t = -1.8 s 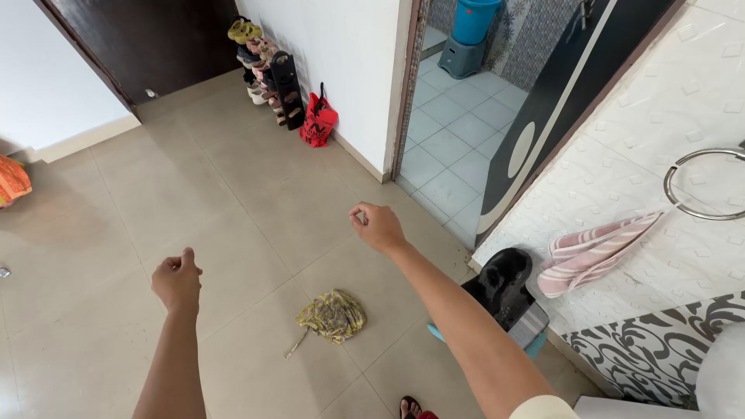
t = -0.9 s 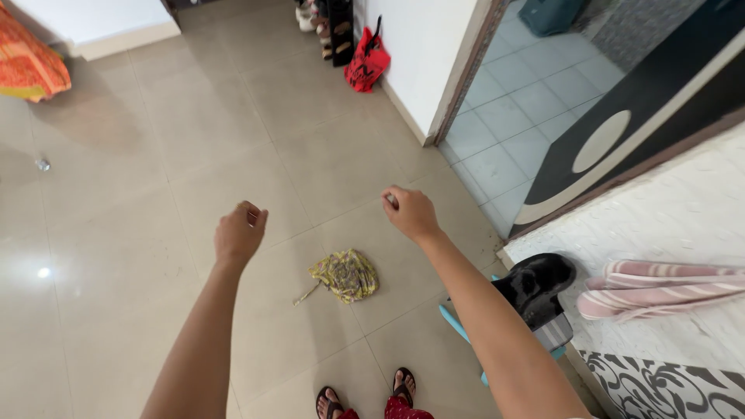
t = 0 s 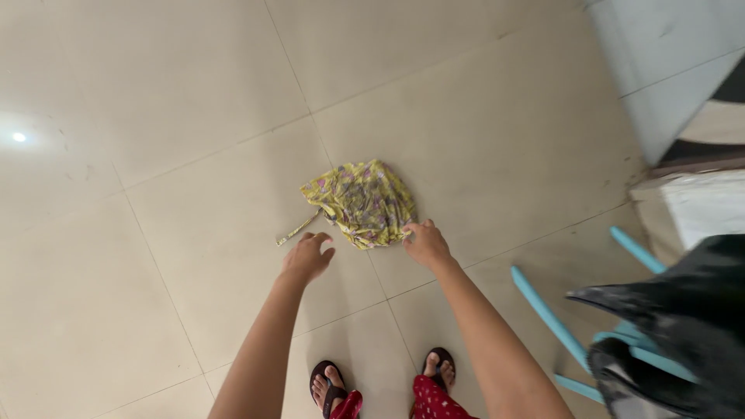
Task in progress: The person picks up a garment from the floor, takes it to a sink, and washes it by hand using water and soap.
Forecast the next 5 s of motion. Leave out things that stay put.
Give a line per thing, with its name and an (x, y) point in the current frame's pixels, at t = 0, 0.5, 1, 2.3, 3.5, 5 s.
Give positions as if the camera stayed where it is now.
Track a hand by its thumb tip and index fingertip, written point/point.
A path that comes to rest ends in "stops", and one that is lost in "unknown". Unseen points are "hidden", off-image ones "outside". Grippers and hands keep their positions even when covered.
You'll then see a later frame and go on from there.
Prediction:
yellow patterned garment: (364, 204) (364, 205) (391, 206) outside outside outside
left hand: (332, 251)/(329, 240) (342, 247)/(339, 237) (351, 216)/(344, 220) outside unknown
right hand: (405, 241)/(405, 229) (396, 237)/(404, 211) (413, 211)/(405, 186) outside outside outside

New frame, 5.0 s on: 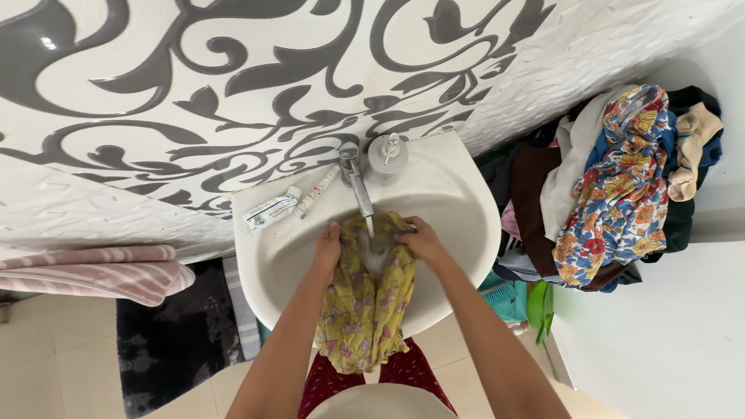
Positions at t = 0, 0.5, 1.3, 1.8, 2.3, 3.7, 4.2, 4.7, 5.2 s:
left hand: (335, 222)/(340, 228) (356, 223)/(370, 226) (365, 213)/(375, 220) (355, 214)/(345, 218) (358, 223)/(355, 240) (355, 220)/(359, 219) (357, 224)/(351, 222) (359, 246)/(352, 214) (355, 226)/(330, 222)
right hand: (393, 234)/(399, 220) (363, 216)/(374, 218) (380, 217)/(388, 215) (361, 226)/(365, 226) (381, 212)/(390, 210) (378, 232)/(383, 217) (378, 225)/(395, 208) (405, 233)/(404, 206) (390, 232)/(390, 226)

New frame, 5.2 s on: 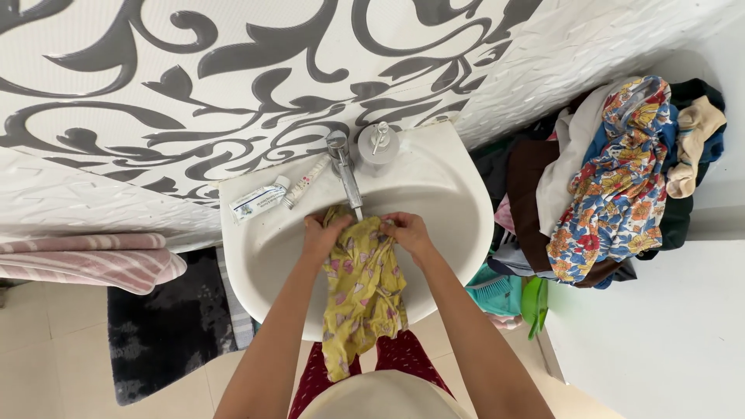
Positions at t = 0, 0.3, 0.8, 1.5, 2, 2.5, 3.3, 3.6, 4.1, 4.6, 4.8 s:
yellow patterned garment: (361, 289) (366, 286) (366, 283) (359, 276) (366, 292) (356, 283) (373, 240) (375, 238) (372, 278) (402, 299) (405, 301)
left hand: (346, 219)/(320, 215) (355, 222)/(339, 211) (342, 220)/(347, 222) (333, 217)/(340, 222) (351, 217)/(366, 223) (326, 175)/(313, 148) (389, 281)/(337, 214) (361, 255)/(351, 227) (368, 209)/(364, 194) (361, 275)/(391, 253) (362, 258)/(392, 233)
right hand: (381, 226)/(381, 220) (368, 219)/(368, 214) (369, 232)/(375, 233) (369, 213)/(373, 205) (362, 213)/(367, 218) (359, 214)/(352, 212) (390, 189)/(376, 199) (406, 192)/(418, 195) (386, 268)/(370, 214) (384, 284)/(372, 263) (369, 307)/(367, 280)

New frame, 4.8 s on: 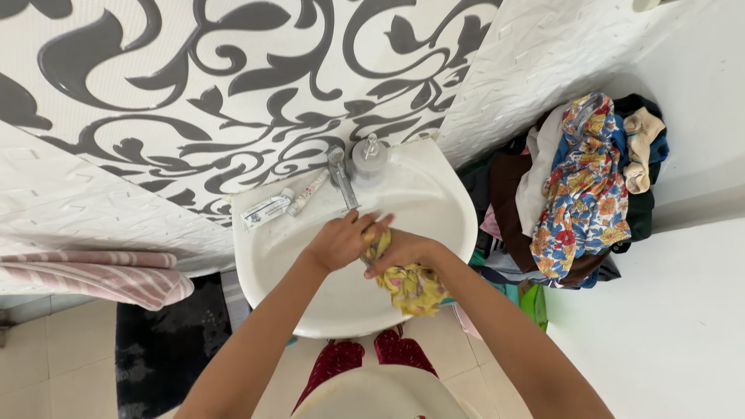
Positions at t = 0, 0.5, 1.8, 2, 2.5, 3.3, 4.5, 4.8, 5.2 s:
yellow patterned garment: (403, 274) (402, 253) (395, 267) (395, 264) (415, 234) (374, 243) (390, 239) (390, 235) (387, 231)
left hand: (365, 241)/(389, 216) (361, 260)/(357, 255) (363, 254)/(362, 249) (358, 257)/(358, 251) (373, 218)/(398, 203) (348, 263)/(343, 255) (369, 227)/(376, 214) (363, 232)/(365, 227) (361, 244)/(356, 239)
right hand: (372, 278)/(370, 259) (379, 252)/(379, 232) (372, 259)/(380, 245) (375, 254)/(383, 237) (404, 222)/(391, 226) (373, 250)/(376, 228) (384, 255)/(394, 227) (383, 247)/(401, 224) (386, 242)/(400, 218)

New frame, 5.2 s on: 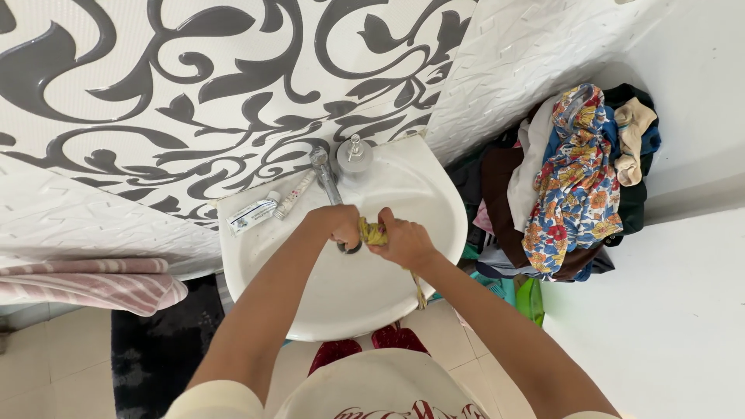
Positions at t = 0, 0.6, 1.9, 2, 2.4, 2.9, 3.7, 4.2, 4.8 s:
yellow patterned garment: (372, 234) (396, 244) (398, 226) (396, 223) (398, 242) (451, 271) (531, 363) (492, 376) (509, 356)
left hand: (347, 248)/(342, 243) (369, 226)/(388, 212) (378, 202)/(366, 183) (371, 205)/(370, 181) (407, 222)/(394, 201) (429, 271)/(435, 250) (525, 318)/(512, 312) (519, 378)/(527, 336) (493, 331)/(502, 303)
right hand: (371, 245)/(385, 221) (389, 257)/(374, 256) (419, 217)/(405, 229) (422, 217)/(401, 234) (406, 245)/(423, 226) (469, 286)/(488, 265) (548, 398)/(557, 357) (534, 394)/(544, 352) (542, 340)/(555, 354)

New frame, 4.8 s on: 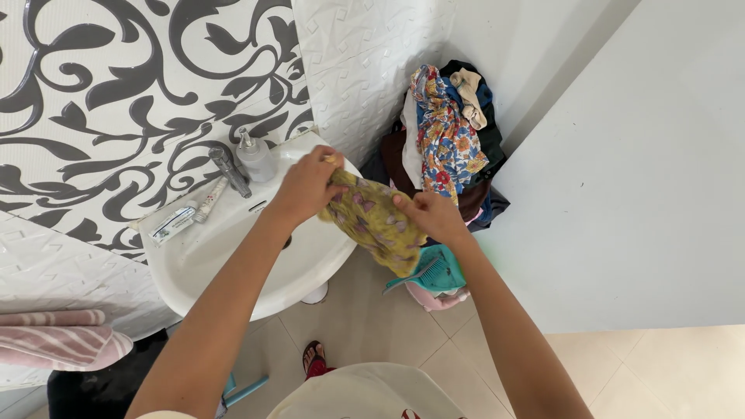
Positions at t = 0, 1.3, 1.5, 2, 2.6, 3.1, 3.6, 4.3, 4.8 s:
yellow patterned garment: (372, 219) (426, 216) (413, 217) (401, 256) (323, 271) (291, 255) (264, 232) (281, 206) (284, 203)
left hand: (344, 195)/(340, 170) (340, 166)/(335, 172) (316, 156)/(311, 161) (382, 262)/(366, 203) (287, 255)/(300, 246) (264, 260)/(276, 247) (225, 193)/(254, 186) (223, 175)/(247, 159) (227, 174)/(250, 156)
right hand: (397, 203)/(418, 217) (500, 177)/(500, 177) (536, 177)/(534, 178) (414, 199)/(415, 200) (383, 227)/(376, 214) (285, 182)/(284, 179) (234, 120)/(251, 119) (250, 132)/(252, 136) (250, 133)/(254, 139)

